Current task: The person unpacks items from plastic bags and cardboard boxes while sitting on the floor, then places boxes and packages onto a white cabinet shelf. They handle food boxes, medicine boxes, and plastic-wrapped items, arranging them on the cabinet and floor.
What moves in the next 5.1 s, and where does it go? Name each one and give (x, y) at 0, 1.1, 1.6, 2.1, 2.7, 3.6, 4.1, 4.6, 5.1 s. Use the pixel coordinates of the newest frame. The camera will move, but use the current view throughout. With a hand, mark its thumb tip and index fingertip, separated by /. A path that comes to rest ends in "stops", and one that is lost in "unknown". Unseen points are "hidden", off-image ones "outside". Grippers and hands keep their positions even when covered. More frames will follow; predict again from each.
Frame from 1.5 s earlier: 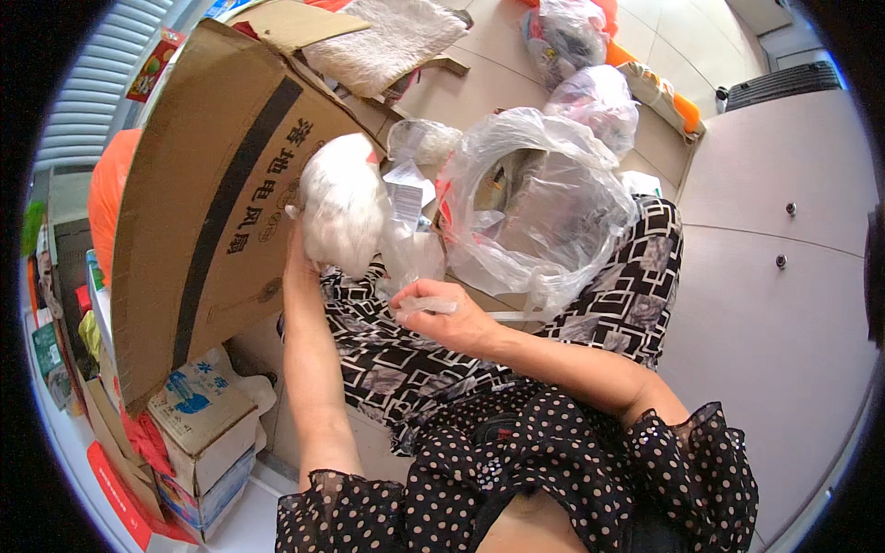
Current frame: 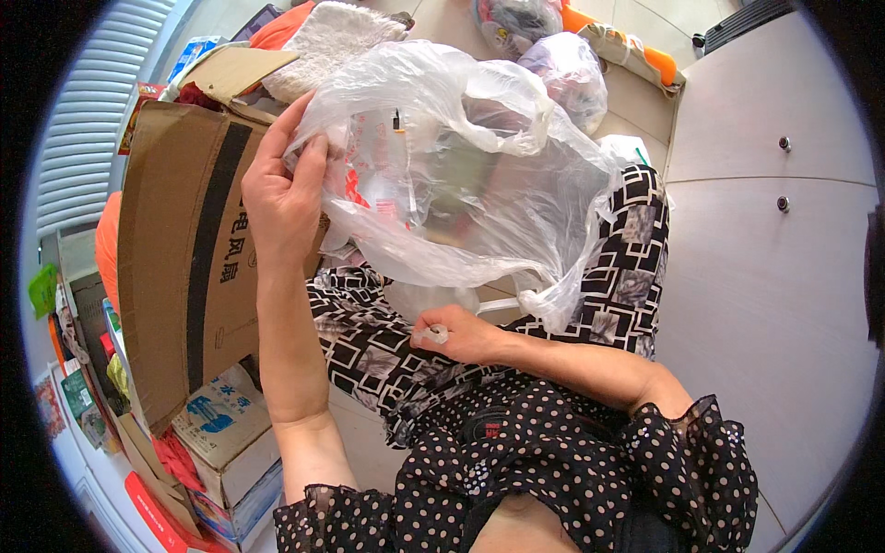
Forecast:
large translucent plastic bag: (463, 173) (381, 188) (360, 198) (339, 210) (339, 196) stops
small white plastic bag of packets: (431, 297) (426, 294) (441, 283) (434, 296) (509, 201) (455, 241) (448, 259) (453, 286) (452, 287)
left hand: (323, 136)/(314, 100) (265, 180)/(260, 154) (323, 256)/(311, 221) (335, 258)/(331, 246) (401, 161)/(435, 147) (377, 197)/(407, 199) (426, 216)/(446, 223) (432, 288)/(443, 265) (461, 335)/(477, 312)
right hand: (413, 341)/(418, 341) (424, 340)/(426, 343) (420, 347)/(426, 346) (466, 302)/(465, 310) (582, 177)/(575, 125) (610, 202)/(609, 184) (452, 236)/(431, 200) (454, 237)/(458, 251) (489, 232)/(473, 237)

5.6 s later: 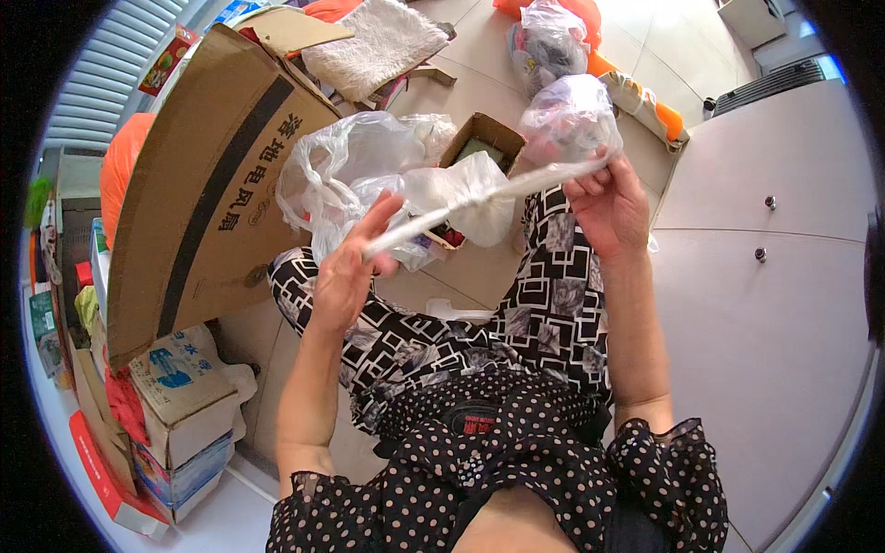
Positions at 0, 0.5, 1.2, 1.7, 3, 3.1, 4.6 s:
small white plastic bag of packets: (467, 200) (482, 249) (477, 272) (461, 251) (469, 216) (470, 213) (403, 163)
white medicine packets with red label: (616, 233) (616, 233) (616, 233) (616, 233) (617, 225) (617, 229) (641, 141)
left hand: (356, 238)/(404, 239) (478, 228)/(480, 232) (461, 250)/(468, 235) (458, 252)/(461, 246) (444, 219)/(448, 201) (444, 213)/(448, 195) (347, 177)/(347, 159)
right hand: (612, 155)/(603, 153) (476, 192)/(462, 176) (473, 260)/(481, 250) (477, 248)/(481, 239) (631, 219)/(635, 204) (643, 227)/(648, 216) (666, 161)/(673, 152)

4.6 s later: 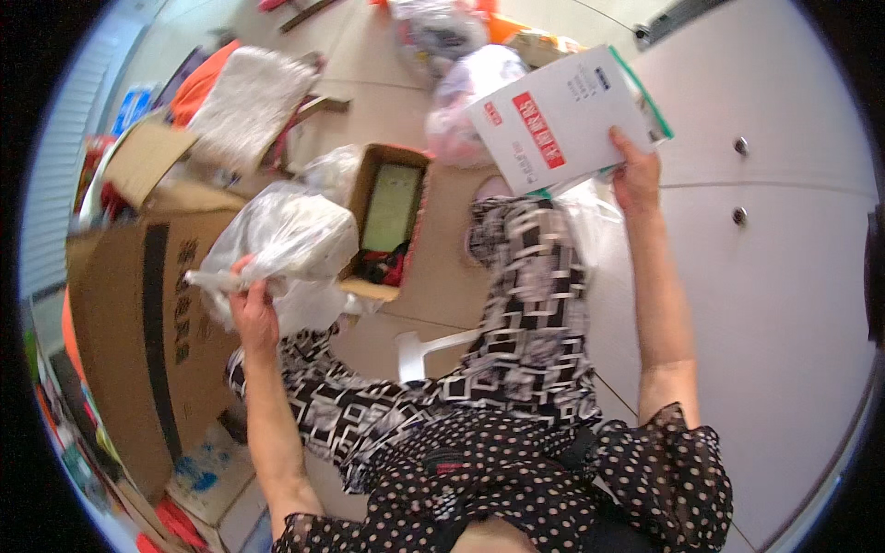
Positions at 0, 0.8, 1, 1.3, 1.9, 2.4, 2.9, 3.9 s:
small white plastic bag of packets: (307, 242) (230, 264) (235, 255) (241, 254) (246, 253) (370, 227) (401, 194) (345, 266)
white medicine packets with red label: (564, 119) (390, 212) (393, 213) (368, 211) (383, 209) (380, 178) hidden hidden
left hand: (260, 278)/(254, 260) (255, 299)/(248, 287) (263, 297)/(257, 285) (270, 302)/(264, 289) (275, 301)/(271, 287) (358, 252)/(359, 225) (416, 235)/(415, 211) (280, 364)/(258, 338)
right hand: (602, 134)/(610, 117) (409, 199)/(420, 191) (411, 199)/(424, 191) (420, 204)/(430, 168) (425, 214)/(418, 197) (463, 257)/(463, 239) (438, 267)/(438, 250) (423, 230)/(433, 237)

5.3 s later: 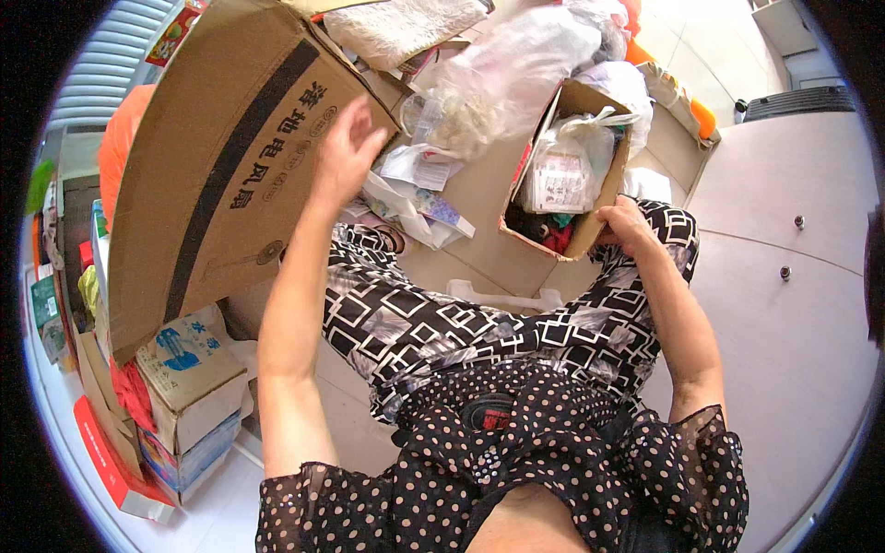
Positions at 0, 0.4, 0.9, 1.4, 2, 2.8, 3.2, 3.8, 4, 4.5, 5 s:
open red and orange food carton: (567, 171) (545, 161) (499, 157) (545, 111) (181, 193) (268, 520) outside hidden hidden hidden hidden
left hand: (382, 138)/(367, 106) (377, 276)/(371, 249) (374, 287)/(376, 276) (401, 297)/(399, 289) (444, 391)/(449, 387) (352, 506)/(341, 476) (345, 545)/(335, 521) outside unknown
right hand: (596, 212)/(591, 210) (575, 205)/(568, 201) (540, 215)/(532, 214) (636, 185)/(625, 178) (235, 173)/(254, 148) (220, 494)/(229, 487) (232, 552)/(245, 545) outside unknown

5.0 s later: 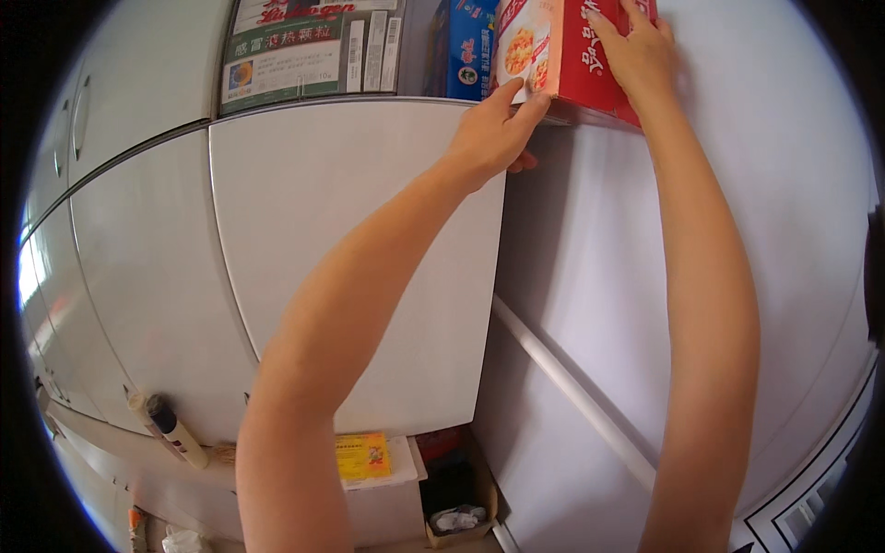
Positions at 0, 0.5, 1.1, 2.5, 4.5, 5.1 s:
open red and orange food carton: (570, 55) (570, 45) (537, 54) (515, 61) hidden (359, 208)
left hand: (538, 98)/(517, 89) (480, 132)/(484, 97) (437, 133)/(442, 91) (412, 501)/(410, 464) outside unknown
right hand: (591, 16)/outside (550, 38)/(591, 22) (512, 79)/(564, 58) (512, 80)/(567, 50) (259, 431)/(225, 431) (274, 501)/(255, 501)

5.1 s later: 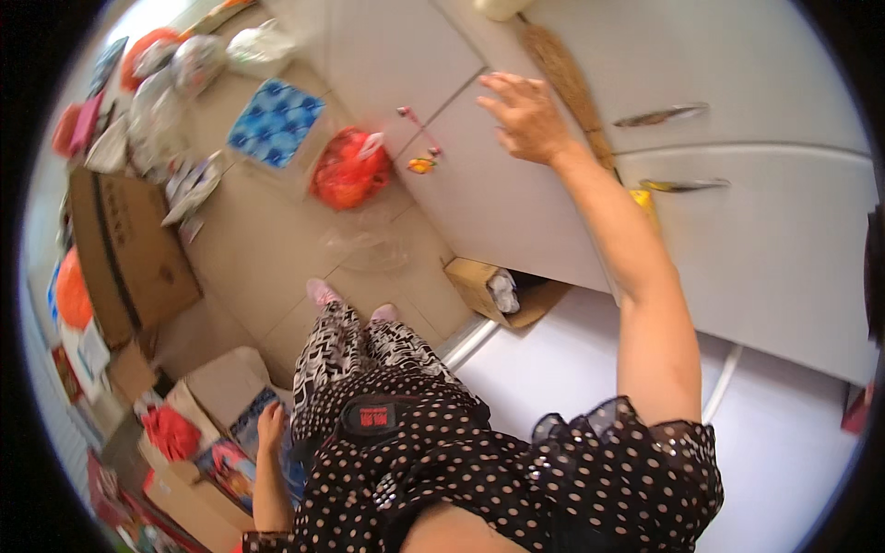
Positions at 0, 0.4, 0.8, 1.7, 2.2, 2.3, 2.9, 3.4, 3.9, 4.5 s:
yellow medicine box: (643, 205) (643, 205) (643, 205) (643, 205) (639, 244) (642, 242) (635, 233) stops
flat white medicine box: (630, 274) (630, 274) (630, 274) (602, 259) (611, 260) (614, 263) (613, 252) (612, 242) stops
filled red plastic bag: (350, 169) (350, 169) (350, 169) (350, 169) (350, 169) (350, 169) (350, 169) (350, 169) (346, 169) (298, 241)
left hand: (280, 405)/(278, 398) (250, 360)/(252, 355) (253, 354)/(256, 351) (470, 237)/(478, 215) (613, 218)/(615, 197) (603, 218)/(609, 196) (324, 327)/(319, 320) (356, 256)/(354, 253) (372, 190)/(367, 182) (286, 257)/(284, 255)
right hand: (503, 129)/(488, 105) (513, 134)/(507, 127) (502, 130)/(499, 125) (641, 294)/(637, 288) (628, 289)/(628, 280) (634, 292)/(644, 282) (489, 121)/(481, 95) (511, 116)/(493, 106) (570, 127)/(541, 119) (531, 118)/(517, 114)

